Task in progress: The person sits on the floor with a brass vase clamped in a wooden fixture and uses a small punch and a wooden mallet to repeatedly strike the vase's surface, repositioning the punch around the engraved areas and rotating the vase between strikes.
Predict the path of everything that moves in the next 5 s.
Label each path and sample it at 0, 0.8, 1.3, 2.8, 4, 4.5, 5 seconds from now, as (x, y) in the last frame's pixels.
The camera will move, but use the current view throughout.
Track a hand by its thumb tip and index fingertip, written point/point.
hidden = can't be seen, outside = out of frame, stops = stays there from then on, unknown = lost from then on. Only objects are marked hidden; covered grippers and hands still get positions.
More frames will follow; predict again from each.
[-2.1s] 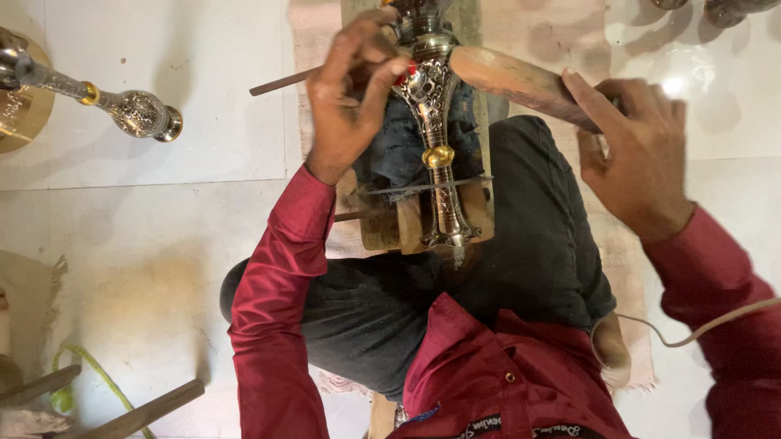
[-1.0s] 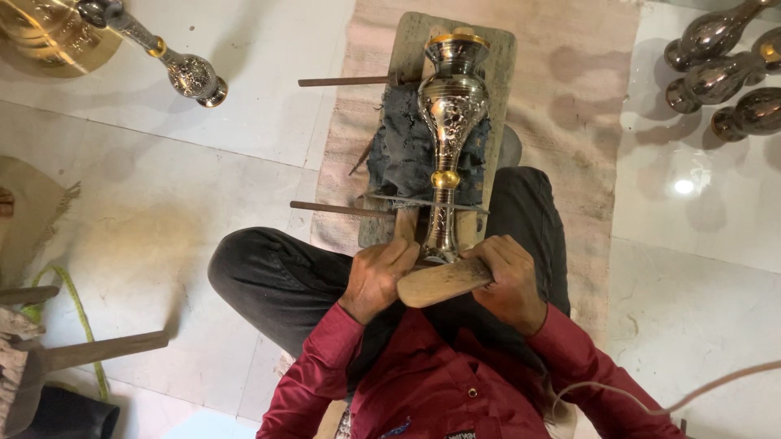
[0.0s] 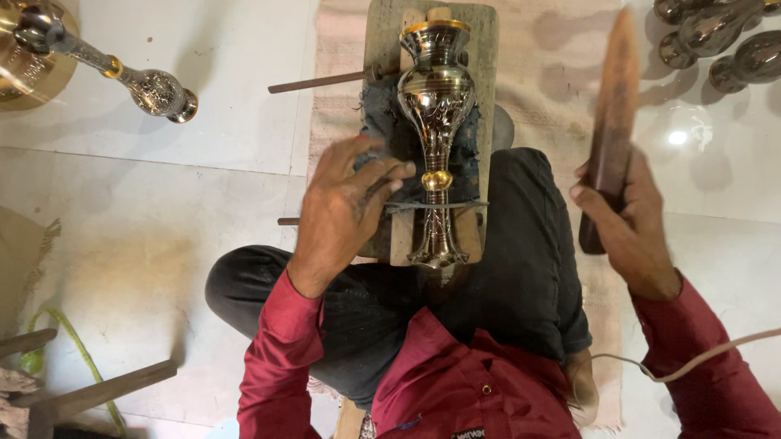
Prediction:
flat wooden mallet: (611, 137) (540, 105) (553, 65) (593, 55) (572, 78) (561, 78) (628, 91)
small metal punch: (388, 173) (434, 103) (435, 105) (440, 101) (455, 92) (461, 97) (467, 102)
left hand: (390, 179)/(398, 158) (440, 123)/(436, 100) (439, 126)/(438, 104) (441, 120)/(442, 96) (452, 113)/(459, 69) (451, 119)/(462, 90) (452, 123)/(466, 89)
right hand: (577, 192)/(596, 161) (574, 137)/(555, 92) (591, 119)/(571, 57) (632, 98)/(602, 49) (619, 109)/(587, 74) (631, 96)/(578, 55) (632, 127)/(629, 61)

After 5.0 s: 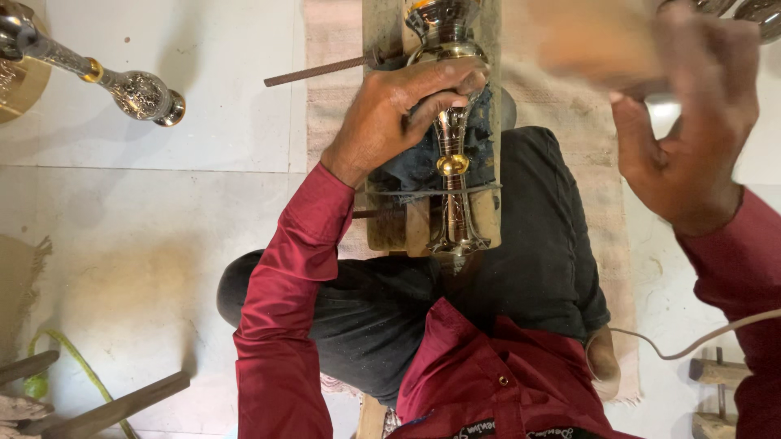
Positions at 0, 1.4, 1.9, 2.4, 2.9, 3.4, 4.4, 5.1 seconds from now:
flat wooden mallet: (641, 59) (599, 72) (590, 83) (573, 90) (603, 80) (623, 93) (548, 123) (659, 87)
small metal punch: (471, 83) (473, 79) (483, 87) (491, 67) (491, 72) (499, 75) (499, 55) (510, 61)
left hand: (455, 106)/(469, 69) (470, 96)/(488, 63) (464, 97)/(491, 63) (477, 85)/(506, 39) (478, 86)/(508, 42) (485, 85)/(518, 44) (478, 71)/(506, 27) (493, 74)/(526, 40)
right hand: (643, 97)/(644, 27) (635, 105)/(628, 54) (626, 135)/(627, 77) (598, 135)/(589, 78) (630, 115)/(650, 64) (629, 131)/(675, 83) (565, 169)/(567, 113) (620, 131)/(677, 76)

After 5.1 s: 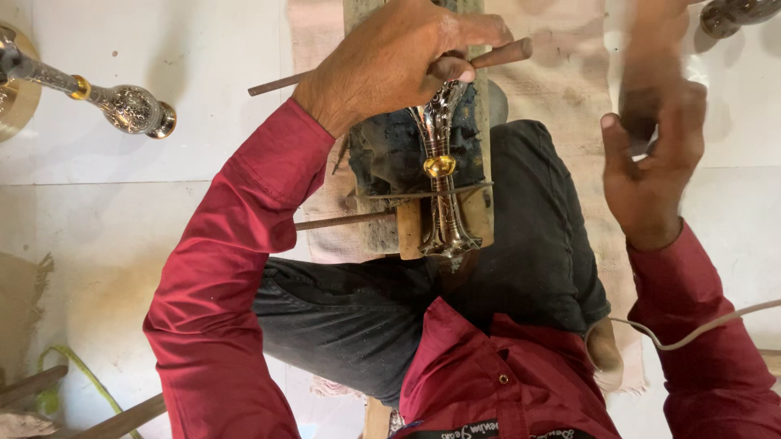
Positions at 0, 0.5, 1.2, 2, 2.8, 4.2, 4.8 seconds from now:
flat wooden mallet: (649, 73) (596, 88) (540, 107) (601, 83) (646, 88) (536, 99) (527, 70)
small metal punch: (495, 56) (496, 63) (505, 28) (513, 44) (509, 55) (397, 84) (393, 114)
left hand: (479, 70)/(510, 34) (462, 70)/(507, 47) (470, 60)/(505, 13) (482, 59)/(518, 31) (471, 58)/(515, 40) (414, 94)/(401, 70) (404, 112)/(396, 110)
right hand: (612, 120)/(666, 62) (605, 133)/(626, 101) (549, 161)/(561, 100) (586, 137)/(636, 82) (590, 141)/(641, 91) (549, 144)/(558, 92) (582, 93)/(543, 55)

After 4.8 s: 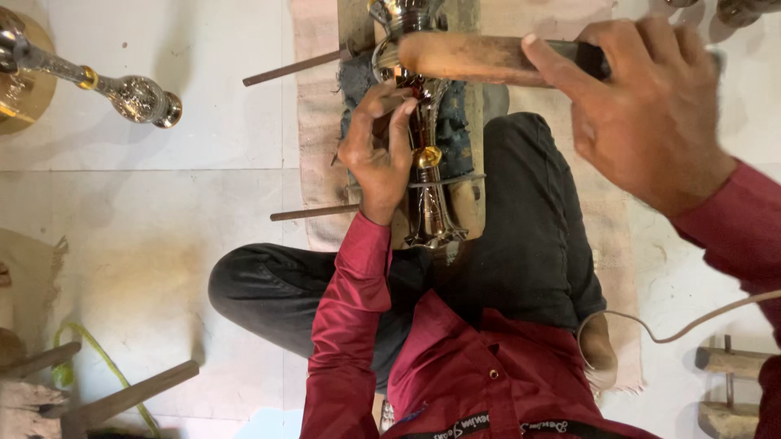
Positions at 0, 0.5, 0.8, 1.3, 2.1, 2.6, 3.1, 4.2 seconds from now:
flat wooden mallet: (525, 61) (482, 67) (449, 87) (504, 82) (526, 88) (542, 15) (510, 25) (518, 45)
small metal punch: (390, 105) hidden hidden hidden (383, 159) (411, 75) hidden hidden
left hand: (402, 103)/(394, 101) (400, 118)/(393, 108) (401, 122)/(395, 110) (409, 130)/(401, 107) (401, 120)/(396, 105) (421, 90)/(417, 65) (425, 90)/(421, 74) (393, 90)/(390, 80)
right hand: (581, 84)/(539, 45) (508, 91)/(446, 68) (500, 115)/(431, 86) (484, 124)/(434, 85) (548, 111)/(492, 78) (609, 36)/outside (592, 54)/(554, 12) (607, 71)/(533, 33)

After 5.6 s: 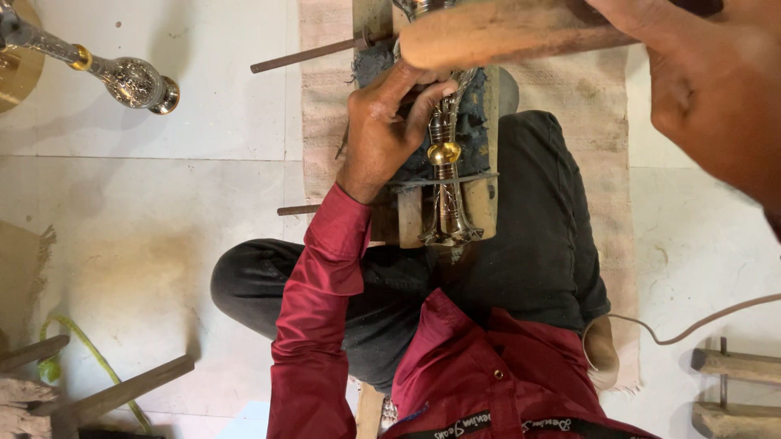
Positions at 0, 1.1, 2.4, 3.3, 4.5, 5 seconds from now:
flat wooden mallet: (580, 22) (592, 19) (598, 28) (662, 31) (657, 32) (622, 44)
small metal punch: hidden hidden (453, 66) (467, 66) (469, 68) (465, 73)
left hand: (445, 90)/(442, 66) (451, 88)/(447, 42) (450, 87)/(455, 49) (459, 87)/(469, 47) stops
right hand: (639, 44)/outside (648, 60)/outside (672, 60)/(642, 16) (671, 79)/(673, 12) (686, 77)/(664, 23) (680, 71)/(667, 18)

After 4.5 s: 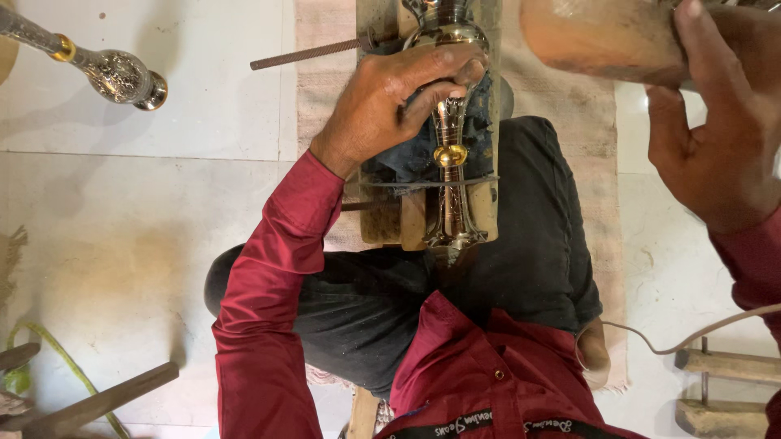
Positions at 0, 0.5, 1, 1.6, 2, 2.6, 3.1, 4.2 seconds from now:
flat wooden mallet: (653, 43) (618, 53) (644, 53) (596, 62) (581, 62) (619, 56) (667, 59) (660, 60)
small metal punch: (470, 72) (465, 77) (474, 75) (456, 40) (476, 79) (478, 76) stops
left hand: (459, 94)/(474, 53) (455, 91)/(470, 55) (459, 93)/(473, 51) (456, 72)/(461, 20) (457, 90)/(484, 50) (460, 89)/(484, 49) (455, 89)/(485, 47) (453, 88)/(484, 59)
right hand: (678, 87)/(661, 34) (672, 81)/(663, 29) (677, 87)/(687, 22) (643, 98)/(637, 49) (628, 108)/(616, 63) (679, 82)/(680, 27) (682, 83)/(681, 32) (691, 90)/(703, 47)

